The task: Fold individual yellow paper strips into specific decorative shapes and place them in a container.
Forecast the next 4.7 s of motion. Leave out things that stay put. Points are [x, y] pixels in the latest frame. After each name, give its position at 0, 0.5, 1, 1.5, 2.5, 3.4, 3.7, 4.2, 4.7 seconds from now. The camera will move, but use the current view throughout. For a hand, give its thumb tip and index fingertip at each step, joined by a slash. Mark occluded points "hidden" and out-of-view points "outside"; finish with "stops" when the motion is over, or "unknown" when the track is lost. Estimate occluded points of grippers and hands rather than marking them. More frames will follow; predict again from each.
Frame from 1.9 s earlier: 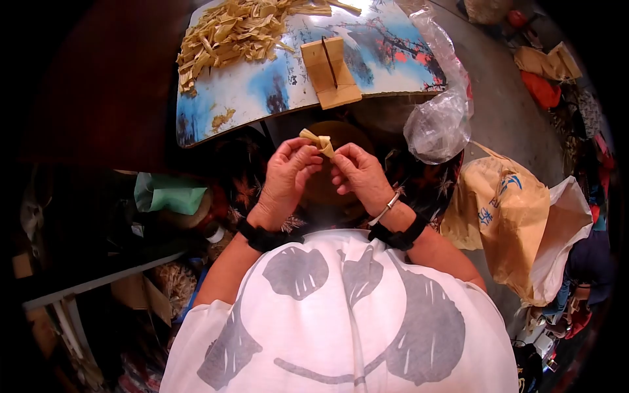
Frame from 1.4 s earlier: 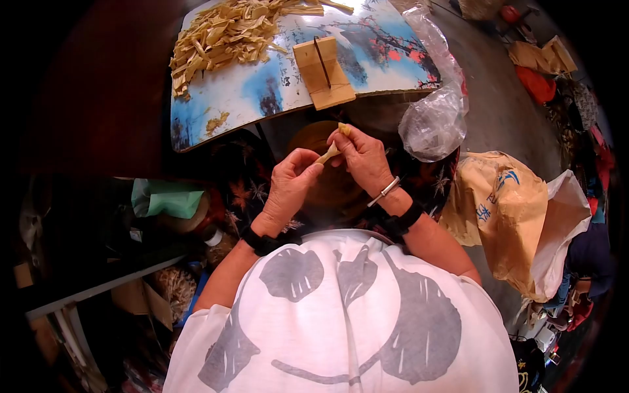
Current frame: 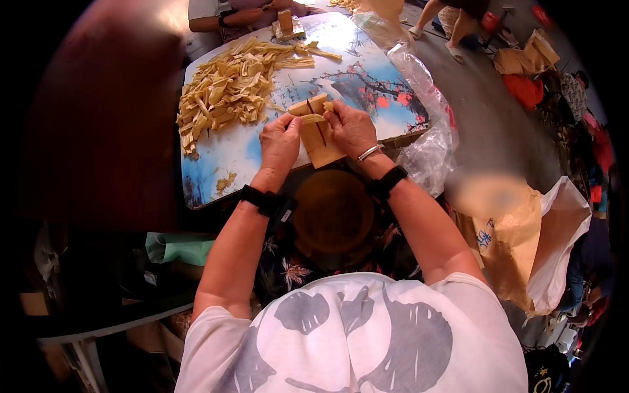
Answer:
yellow paper strip: [314, 118] [325, 160] [339, 221] [335, 221] [327, 208] [326, 207] [330, 197] [328, 211] [336, 210]
left hand: [299, 117]/[298, 123] [311, 167]/[315, 165] [328, 216]/[332, 210] [317, 220]/[327, 206] [322, 216]/[320, 214] [330, 224]/[334, 219] [322, 218]/[322, 218] [320, 227]/[324, 230] [329, 226]/[330, 227]
right hand: [327, 113]/[332, 111] [327, 174]/[334, 171] [322, 240]/[324, 237] [338, 209]/[337, 215] [325, 218]/[326, 210] [324, 205]/[324, 198] [322, 208]/[325, 209] [330, 207]/[331, 208] [338, 187]/[341, 196]

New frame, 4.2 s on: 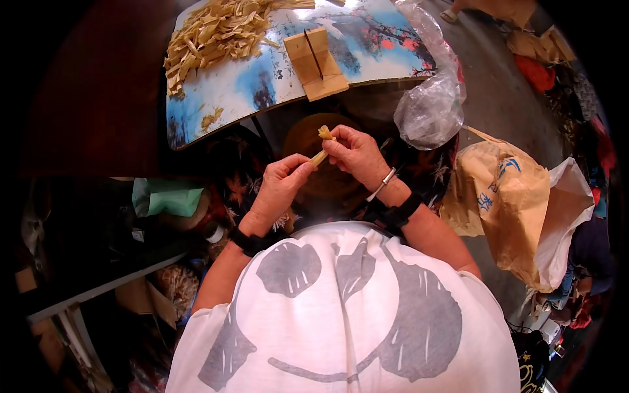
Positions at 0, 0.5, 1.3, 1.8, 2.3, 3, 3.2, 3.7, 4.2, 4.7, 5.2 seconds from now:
yellow paper strip: [322, 147] [331, 146] [324, 93] [315, 51] [310, 91] [307, 139] [315, 138] [320, 171] [324, 165] [315, 158] [317, 156]
left hand: [312, 165]/[317, 169] [322, 164]/[323, 166] [305, 104]/[305, 112] [299, 54]/[296, 58] [314, 91]/[315, 94] [309, 145]/[314, 142] [290, 149]/[292, 150] [311, 167]/[316, 168] [314, 161]/[318, 154] [309, 156]/[304, 155] [306, 148]/[308, 152]
right hand: [325, 143]/[325, 145] [334, 122]/[337, 133] [335, 87]/[335, 91] [324, 50]/[332, 50] [314, 111]/[313, 117] [313, 129]/[312, 131] [321, 129]/[314, 134] [326, 161]/[326, 159] [324, 154]/[327, 155] [318, 158]/[318, 161] [319, 167]/[325, 155]

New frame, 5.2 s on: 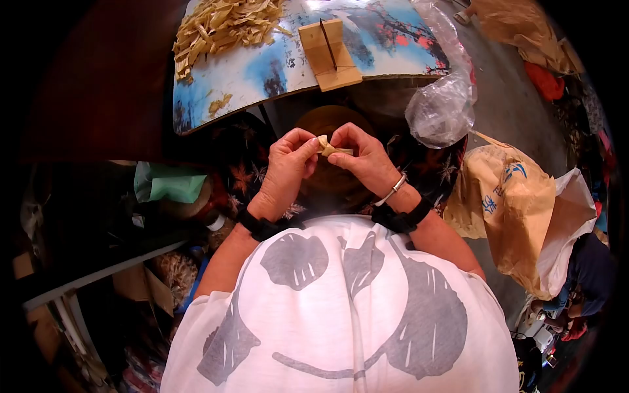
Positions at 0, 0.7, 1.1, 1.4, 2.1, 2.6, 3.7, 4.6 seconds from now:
yellow paper strip: [327, 147] [330, 144] [339, 142] [336, 150] [340, 111] [335, 40] hidden hidden
left hand: [316, 139]/[318, 143] [311, 130]/[315, 129] [324, 154]/[322, 152] [320, 155]/[319, 154] [328, 120]/[332, 110] [319, 40]/[318, 44] [305, 146]/[312, 143] [324, 166]/[329, 166]
right hand: [328, 158]/[336, 147] [327, 154]/[330, 142] [334, 145]/[340, 141] [339, 144]/[338, 148] [339, 106]/[336, 116] [341, 35]/[347, 36] [489, 151]/[485, 150] [432, 224]/[431, 225]

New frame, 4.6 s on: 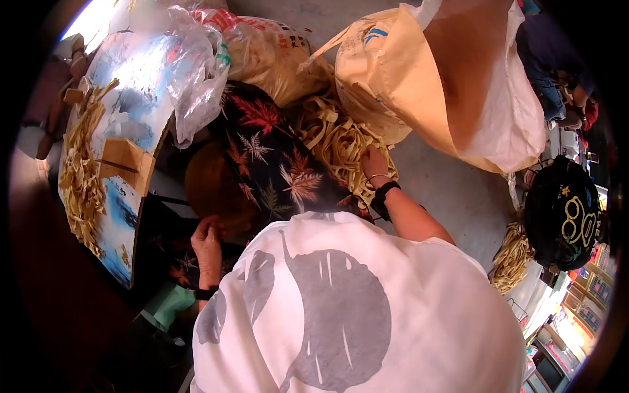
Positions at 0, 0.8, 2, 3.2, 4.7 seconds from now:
long yellow paper strip: hidden [140, 191] [116, 219] [166, 146] [160, 254]
left hand: [213, 221]/[218, 216] [278, 190]/[282, 164] [78, 267]/[99, 221] [127, 169]/[153, 172] [159, 250]/[152, 239]
right hand: [364, 153]/[365, 154] [36, 227]/[54, 233] [317, 135]/[309, 123] [287, 153]/[286, 153] [233, 158]/[234, 156]

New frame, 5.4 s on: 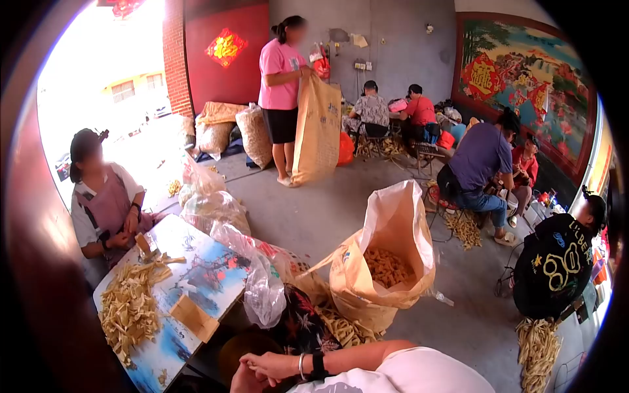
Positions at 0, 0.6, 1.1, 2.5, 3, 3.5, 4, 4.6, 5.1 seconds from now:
long yellow paper strip: [232, 377] [248, 377] [247, 361] [238, 360] [239, 361] [237, 360] [218, 361] [217, 355] [220, 346]
left hand: [245, 360]/[264, 361] [245, 371]/[251, 377] [245, 360]/[242, 358] [235, 360]/[231, 362] [233, 360]/[237, 361] [237, 369]/[235, 360] [229, 369]/[228, 358] [221, 360]/[224, 357] [218, 353]/[221, 343]
right hand: [255, 372]/[241, 361] [250, 381]/[249, 377] [245, 352]/[244, 350] [237, 356]/[235, 351] [233, 355]/[234, 355] [243, 358]/[242, 357] [220, 343]/[212, 337] unknown

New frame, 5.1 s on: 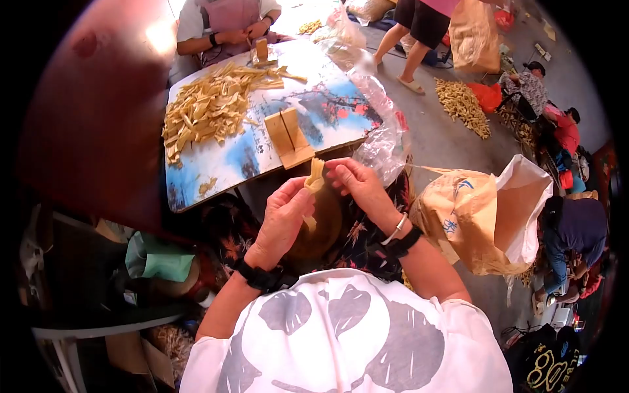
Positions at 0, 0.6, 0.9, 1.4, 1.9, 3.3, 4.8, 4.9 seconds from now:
long yellow paper strip: [313, 181] [319, 196] [312, 192] [298, 155] [277, 133] [306, 224] [302, 201] [300, 192]
left hand: [306, 187]/[316, 178] [311, 201]/[314, 200] [300, 200]/[301, 205] [288, 160]/[289, 165] [275, 131]/[278, 136] [295, 224]/[301, 219] [288, 199]/[288, 199] [286, 198]/[288, 193]
right hand: [338, 166]/[329, 167] [319, 177]/[314, 187] [307, 192]/[310, 193] [304, 143]/[306, 152] [297, 123]/[301, 122] [314, 207]/[313, 204] [315, 200]/[314, 209] [313, 197]/[311, 206]

